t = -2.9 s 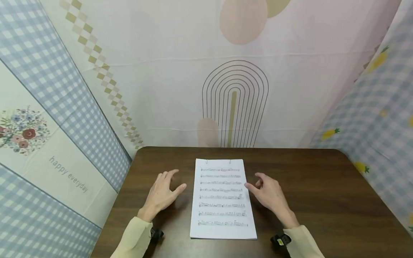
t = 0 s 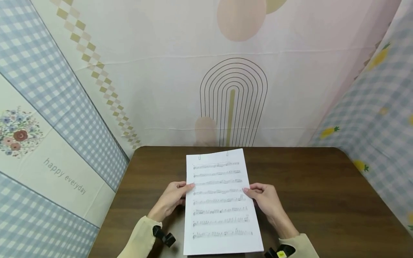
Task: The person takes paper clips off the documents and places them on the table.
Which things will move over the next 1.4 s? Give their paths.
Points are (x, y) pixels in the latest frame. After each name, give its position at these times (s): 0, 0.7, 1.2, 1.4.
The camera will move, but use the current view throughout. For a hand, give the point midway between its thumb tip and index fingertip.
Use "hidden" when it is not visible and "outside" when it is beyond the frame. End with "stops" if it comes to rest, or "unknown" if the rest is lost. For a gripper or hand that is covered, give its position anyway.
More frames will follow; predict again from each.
sheet music document: (220, 199) (219, 206) (222, 213) (223, 216)
green paper clip: (227, 153) (230, 161) (235, 168) (238, 172)
green paper clip: (199, 158) (201, 162) (206, 166) (208, 169)
left hand: (197, 184) (200, 191) (204, 197) (205, 199)
right hand: (245, 189) (246, 200) (251, 175) (247, 171)

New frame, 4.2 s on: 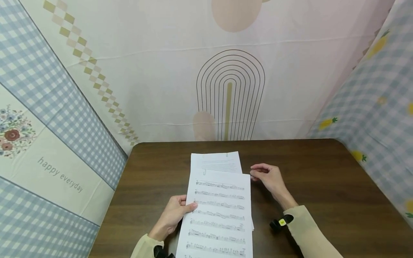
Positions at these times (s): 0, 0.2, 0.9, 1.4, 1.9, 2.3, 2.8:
right hand: (252, 169) (254, 171) (254, 178) (253, 179) (253, 179) (254, 177) (247, 163)

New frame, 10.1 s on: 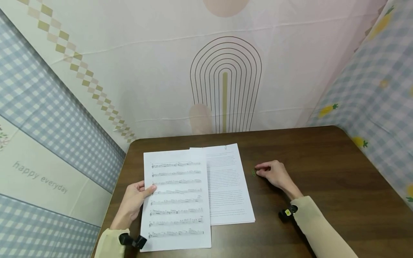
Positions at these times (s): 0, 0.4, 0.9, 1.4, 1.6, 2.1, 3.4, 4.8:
sheet music document: (176, 196) (167, 193) (159, 187) (157, 186) (157, 187) (158, 188) (159, 188) (155, 189)
printed text document: (225, 183) (225, 183) (225, 183) (225, 183) (206, 174) (207, 173) (209, 171) (219, 184)
green paper clip: (226, 148) (226, 148) (226, 148) (226, 148) (225, 148) (225, 147) (228, 143) (226, 137)
yellow paper clip: hidden (201, 150) (201, 150) (201, 150) (201, 151) (202, 150) (203, 148) (198, 142)
left hand: (158, 184) (149, 181) (143, 177) (141, 176) (141, 176) (141, 174) (142, 172) (183, 169)
right hand: (258, 170) (258, 170) (257, 169) (245, 180) (243, 181) (243, 182) (244, 175) (245, 179)

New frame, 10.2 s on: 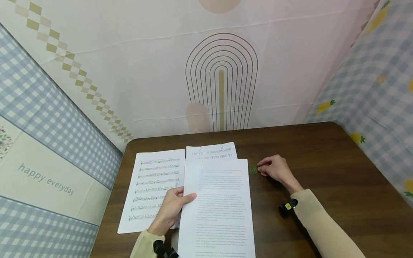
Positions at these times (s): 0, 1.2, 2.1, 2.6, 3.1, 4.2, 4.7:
printed text document: (217, 207) (216, 207) (221, 212) (222, 210) (225, 211) stops
yellow paper clip: (201, 163) (202, 163) (206, 166) (209, 166) (210, 165) (209, 165) (212, 161)
left hand: (198, 192) (198, 192) (202, 195) (203, 196) (204, 196) stops
right hand: (259, 168) (259, 167) (250, 152) (226, 156) (211, 165) (210, 166) (214, 161)

